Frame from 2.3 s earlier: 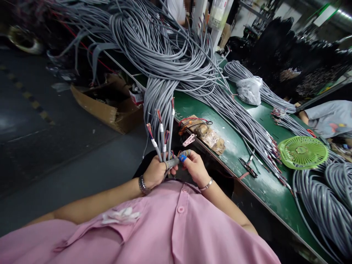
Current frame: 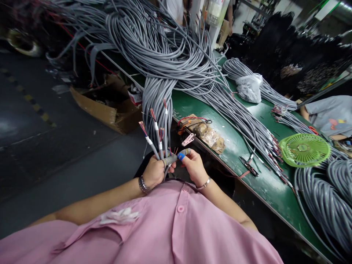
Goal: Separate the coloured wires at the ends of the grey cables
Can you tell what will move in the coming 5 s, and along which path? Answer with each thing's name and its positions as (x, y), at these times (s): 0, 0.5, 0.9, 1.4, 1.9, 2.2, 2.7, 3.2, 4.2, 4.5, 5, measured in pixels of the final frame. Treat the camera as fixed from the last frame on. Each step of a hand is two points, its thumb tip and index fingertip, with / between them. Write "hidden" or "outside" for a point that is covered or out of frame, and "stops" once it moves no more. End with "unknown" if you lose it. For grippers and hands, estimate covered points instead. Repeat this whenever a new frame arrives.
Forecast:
bunch of grey cables with coloured wire ends: (161, 150) (159, 149) (160, 147) (168, 143) (169, 143) (167, 144) (165, 144) (166, 144) (163, 144) (164, 145) (163, 150)
left hand: (176, 157)/(174, 158) (174, 156)/(173, 156) (174, 155)/(173, 157) (178, 153)/(179, 155) (180, 154)/(180, 156) (178, 156)/(178, 157) (179, 151)/(178, 152) (180, 152)/(178, 153) (179, 149)/(177, 151) (180, 150)/(178, 151) (179, 157)/(177, 160)
right hand: (179, 154)/(181, 156) (179, 156)/(182, 158) (197, 142)/(189, 147) (197, 137)/(189, 141) (197, 135)/(188, 139) (199, 136)/(187, 141) (195, 135)/(188, 139) (198, 134)/(187, 140) (195, 135)/(188, 139) (196, 134)/(188, 138) (185, 153)/(185, 155)

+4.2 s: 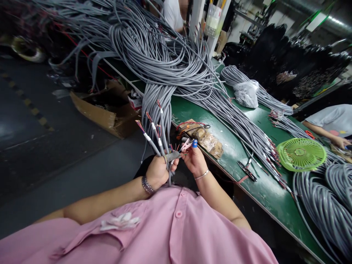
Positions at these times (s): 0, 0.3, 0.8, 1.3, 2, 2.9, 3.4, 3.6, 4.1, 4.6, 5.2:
bunch of grey cables with coloured wire ends: (161, 149) (162, 150) (162, 155) (165, 156) (160, 155) (158, 154) (159, 153) (158, 153) (158, 153) (162, 149) (167, 148)
left hand: (177, 154)/(175, 156) (178, 155)/(176, 156) (178, 162)/(175, 165) (179, 165)/(176, 166) (175, 161)/(174, 163) (173, 160)/(172, 161) (173, 160)/(172, 161) (173, 160)/(172, 160) (173, 159)/(171, 159) (176, 156)/(175, 156) (180, 159)/(179, 159)
right hand: (193, 140)/(186, 144) (194, 139)/(187, 142) (183, 158)/(183, 160) (181, 159)/(181, 160) (180, 158)/(181, 159) (178, 158)/(179, 158) (179, 158)/(181, 160) (179, 158)/(181, 160) (187, 152)/(185, 156) (196, 141)/(187, 146) (193, 141)/(187, 144)

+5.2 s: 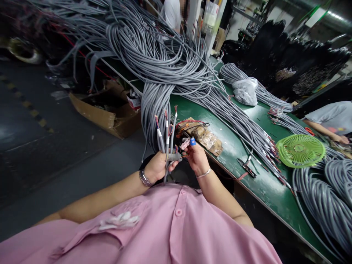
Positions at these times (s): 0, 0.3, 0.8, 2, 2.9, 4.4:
bunch of grey cables with coloured wire ends: (167, 147) (166, 147) (161, 148) (162, 154) (161, 149) (160, 152)
right hand: (192, 139)/(186, 142) (197, 137)/(187, 144) (193, 138)/(185, 143) (180, 156)/(182, 157) (191, 142)/(184, 148) (183, 153)/(182, 155)

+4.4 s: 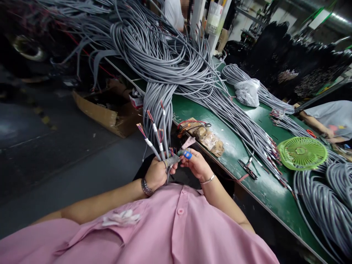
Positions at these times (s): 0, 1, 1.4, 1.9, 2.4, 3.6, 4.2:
right hand: (185, 153)/(183, 155) (180, 156)/(181, 157) (180, 156)/(180, 157) (192, 143)/(186, 148) (196, 138)/(187, 141) (182, 155)/(182, 156) (194, 145)/(187, 150)

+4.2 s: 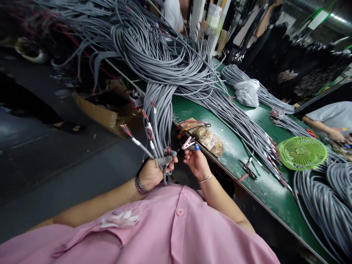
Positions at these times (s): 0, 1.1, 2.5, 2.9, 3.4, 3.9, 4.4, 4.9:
bunch of grey cables with coloured wire ends: (155, 152) (157, 150) (139, 143) (184, 182) (182, 189) (178, 187) (176, 187) (177, 183)
left hand: (171, 158)/(173, 156) (170, 156)/(173, 154) (161, 155)/(168, 154) (193, 196)/(195, 195) (189, 199)/(187, 199) (185, 201)/(183, 198) (183, 201)/(182, 197) (184, 197)/(183, 194)
right hand: (194, 145)/(187, 150) (200, 142)/(189, 147) (192, 177)/(189, 175) (199, 184)/(196, 183) (196, 186)/(192, 180) (194, 183)/(194, 186) (194, 183)/(192, 184) (196, 181)/(193, 180)

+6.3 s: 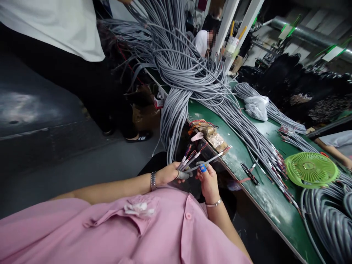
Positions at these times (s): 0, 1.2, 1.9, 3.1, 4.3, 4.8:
bunch of grey cables with coloured wire ends: (185, 167) (185, 169) (186, 168) (205, 188) (202, 181) (173, 159)
left hand: (190, 178)/(189, 178) (191, 180)/(188, 179) (191, 180)/(186, 180) (202, 200)/(202, 197) (202, 195)/(201, 193) (180, 170)/(177, 175)
right hand: (202, 167)/(198, 167) (202, 168)/(200, 168) (202, 168)/(200, 169) (221, 185)/(213, 188) (217, 179)/(210, 182) (189, 157)/(185, 160)

